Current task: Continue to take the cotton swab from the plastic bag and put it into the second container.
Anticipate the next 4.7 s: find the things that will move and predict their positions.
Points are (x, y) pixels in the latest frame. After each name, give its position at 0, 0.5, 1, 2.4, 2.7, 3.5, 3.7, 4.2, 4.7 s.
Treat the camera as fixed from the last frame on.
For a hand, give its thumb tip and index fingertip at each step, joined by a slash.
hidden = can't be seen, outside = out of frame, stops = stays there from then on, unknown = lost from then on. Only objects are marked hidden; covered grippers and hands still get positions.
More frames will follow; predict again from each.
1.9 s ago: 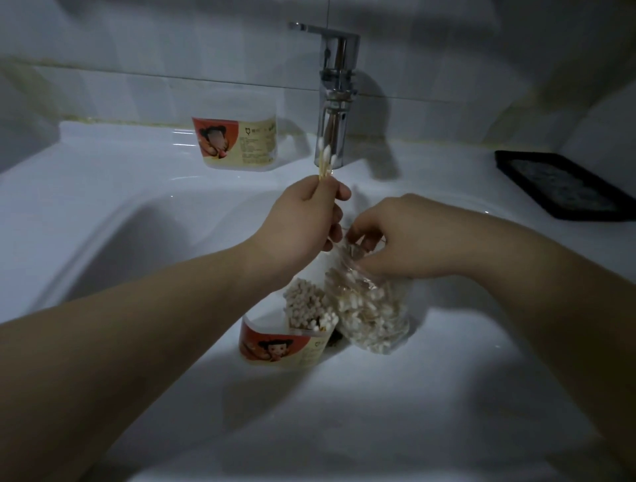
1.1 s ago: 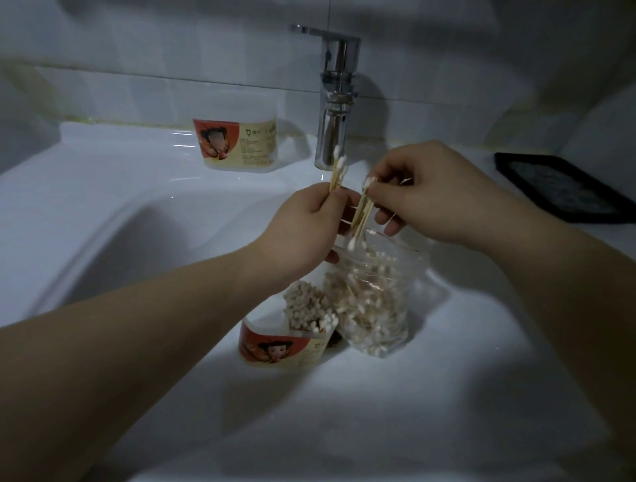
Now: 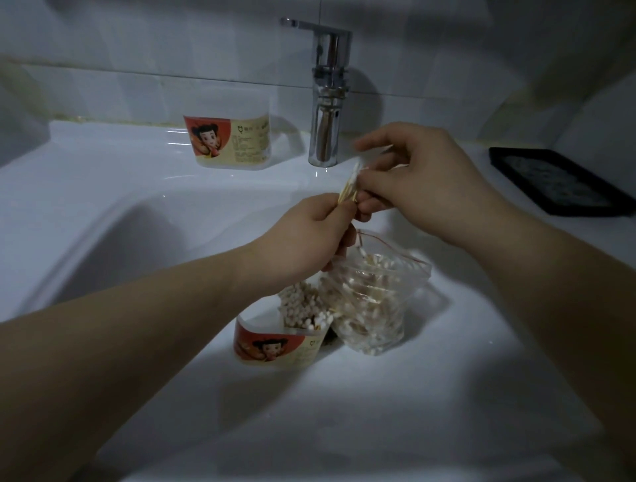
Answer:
bundle of wooden cotton swabs: (348, 192) (334, 189) (332, 190) (333, 196) (337, 199) (324, 184) (327, 185) (336, 199) (332, 198)
left hand: (349, 195)/(364, 220) (339, 190)/(353, 209) (340, 191)/(352, 209) (339, 194)/(348, 213) (343, 202)/(352, 214) (330, 189)/(341, 202) (331, 190)/(342, 203) (340, 205)/(352, 215) (338, 204)/(351, 212)
right hand: (369, 178)/(355, 151) (372, 178)/(340, 174) (373, 268)/(352, 266) (361, 208)/(374, 217) (360, 256)/(358, 257) (360, 251)/(365, 257) (367, 238)/(367, 241) (369, 235)/(362, 236) (387, 203)/(371, 204)

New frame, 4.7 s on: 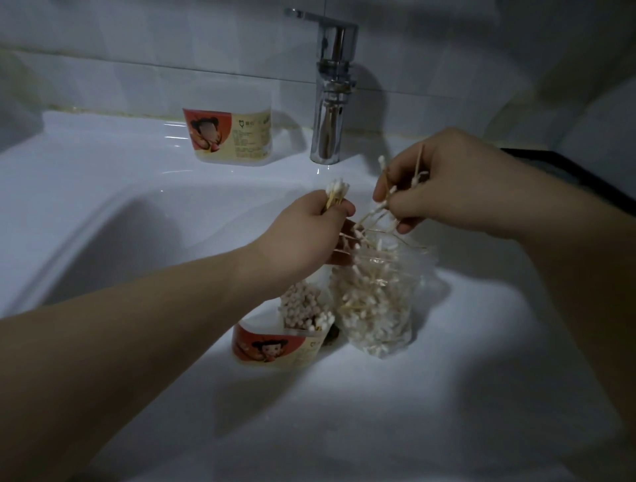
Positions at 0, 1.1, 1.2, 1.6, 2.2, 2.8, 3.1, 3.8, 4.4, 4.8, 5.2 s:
bundle of wooden cotton swabs: (335, 196) (336, 199) (332, 196) (348, 201) (349, 204) (351, 203) (348, 201) (338, 193) (325, 187) (325, 186) (330, 190)
left hand: (341, 203)/(354, 210) (343, 205)/(356, 215) (341, 200)/(352, 212) (352, 213)/(359, 225) (362, 202)/(363, 229) (365, 204)/(371, 224) (358, 203)/(367, 223) (350, 203)/(356, 209) (353, 181)/(355, 197) (354, 182)/(354, 193) (362, 192)/(363, 204)
right hand: (391, 203)/(376, 203) (391, 180)/(391, 175) (389, 192)/(388, 186) (367, 216)/(366, 206) (369, 201)/(372, 192) (369, 184)/(368, 187) (365, 187)/(364, 200) (366, 210)/(364, 192) (359, 211)/(360, 214) (367, 217)/(367, 224) (364, 226)/(362, 215)

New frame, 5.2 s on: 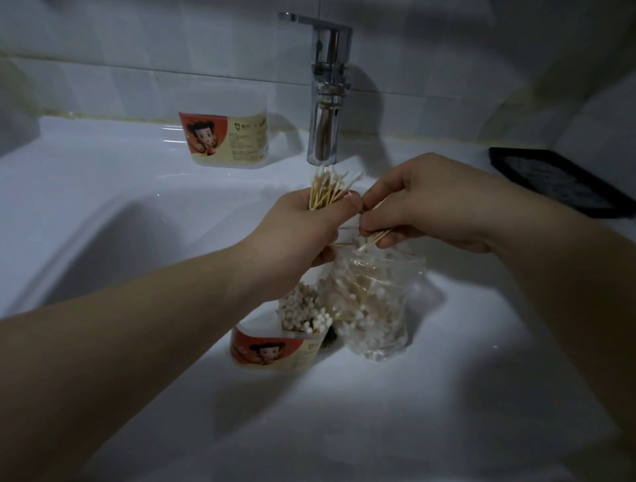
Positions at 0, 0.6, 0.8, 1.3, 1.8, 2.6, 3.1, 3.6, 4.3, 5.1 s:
bundle of wooden cotton swabs: (326, 192) (324, 186) (320, 183) (313, 181) (314, 181) (327, 193) (319, 182) (320, 183) (329, 186) (322, 188)
left hand: (358, 194)/(359, 206) (359, 192)/(359, 204) (354, 188)/(347, 198) (348, 183)/(337, 194) (330, 180)/(343, 193) (358, 202)/(365, 203) (351, 164)/(334, 210) (342, 178)/(352, 200) (351, 186)/(368, 201) (353, 189)/(358, 208)
right hand: (361, 228)/(359, 217) (361, 222)/(361, 214) (366, 219)/(362, 217) (367, 229)/(372, 227) (364, 231)/(355, 220) (373, 192)/(370, 176) (388, 177)/(369, 159) (386, 187)/(360, 157) (352, 171)/(350, 178) (329, 258)/(307, 149)

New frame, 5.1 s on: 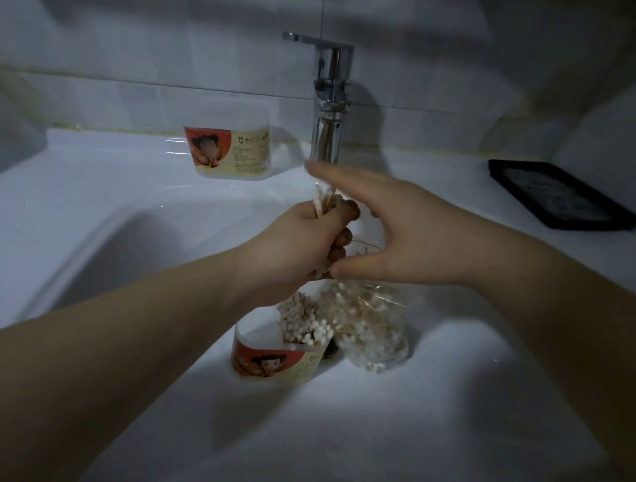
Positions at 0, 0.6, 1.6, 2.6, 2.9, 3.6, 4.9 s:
bundle of wooden cotton swabs: (324, 202) (320, 213) (316, 200) (314, 200) (321, 200) (335, 214) (317, 236)
left hand: (354, 202)/(359, 221) (340, 211)/(358, 213) (353, 189)/(351, 208) (352, 187)/(344, 211) (355, 192)/(351, 221) (361, 231)/(344, 249) (372, 252)/(359, 263)
right hand: (331, 271)/(309, 163) (315, 275)/(297, 187) (319, 264)/(304, 154) (384, 291)/(374, 294) (375, 263)/(369, 266) (382, 263)/(378, 263) (377, 251)/(373, 249)

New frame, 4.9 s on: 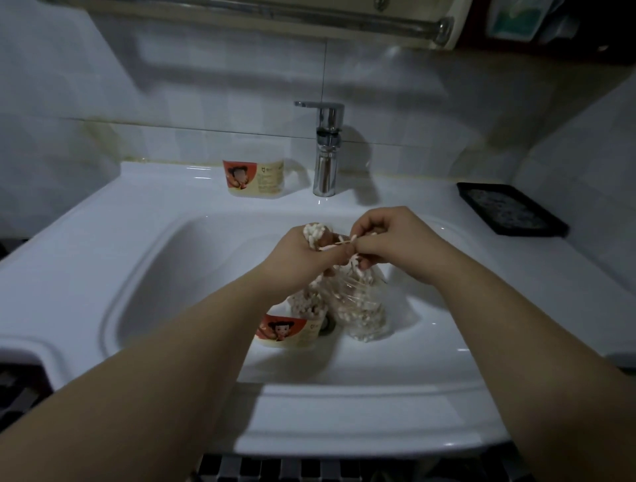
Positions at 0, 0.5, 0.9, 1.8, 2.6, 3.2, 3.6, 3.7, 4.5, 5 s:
bundle of wooden cotton swabs: (316, 236) (296, 223) (276, 213) (318, 224) (315, 221) (319, 225) (320, 225) (321, 225) (322, 221) (313, 219)
left hand: (353, 246)/(345, 255) (335, 244)/(312, 235) (303, 218)/(293, 216) (331, 220)/(339, 230) (347, 233)/(330, 233) (351, 244)/(336, 234) (351, 233)/(339, 237) (349, 230)/(346, 240) (341, 218)/(339, 234) (335, 211)/(335, 230)
right hand: (358, 247)/(354, 244) (362, 252)/(355, 249) (366, 247)/(360, 244) (370, 223)/(369, 213) (361, 236)/(357, 215) (357, 215)/(357, 209) (354, 221)/(352, 215) (348, 225)/(348, 218) (363, 225)/(339, 201) (344, 279)/(330, 266)

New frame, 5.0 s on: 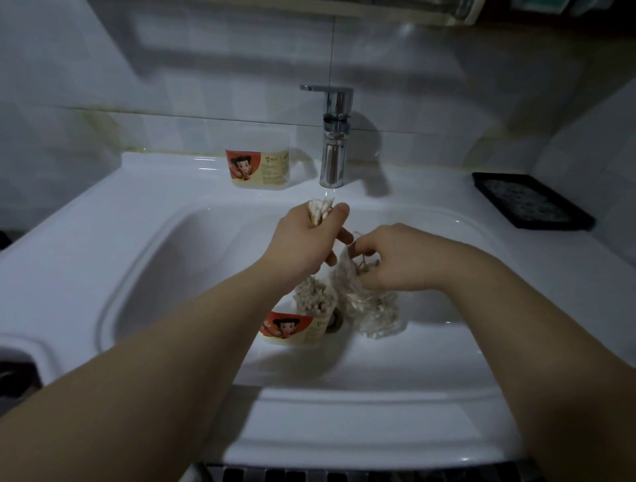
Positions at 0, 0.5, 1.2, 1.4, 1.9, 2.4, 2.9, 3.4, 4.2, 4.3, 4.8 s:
bundle of wooden cotton swabs: (320, 212) (318, 222) (320, 229) (322, 228) (315, 209) (323, 219) (326, 224) (329, 231) (329, 219) (326, 219) (319, 212)
loose bunch of cotton swabs: hidden hidden (355, 259) (361, 247) (364, 250) (361, 251) (363, 251) (362, 245) (366, 239) stops
left hand: (344, 202)/(343, 223) (336, 215)/(337, 231) (332, 247)/(332, 248) (333, 244)/(335, 246) (339, 206)/(330, 224) (342, 222)/(338, 231) (339, 236)/(342, 238) (337, 252)/(336, 250) (362, 238)/(359, 228) (360, 239)/(354, 231) (331, 220)/(335, 214)
right hand: (353, 275)/(338, 261) (341, 285)/(342, 274) (352, 246)/(355, 247) (348, 228)/(359, 234) (356, 221)/(355, 233) (357, 261)/(365, 263) (348, 236)/(359, 242) (356, 215)/(369, 226) (348, 220)/(349, 222) (348, 224)/(348, 225) (361, 219)/(366, 224)

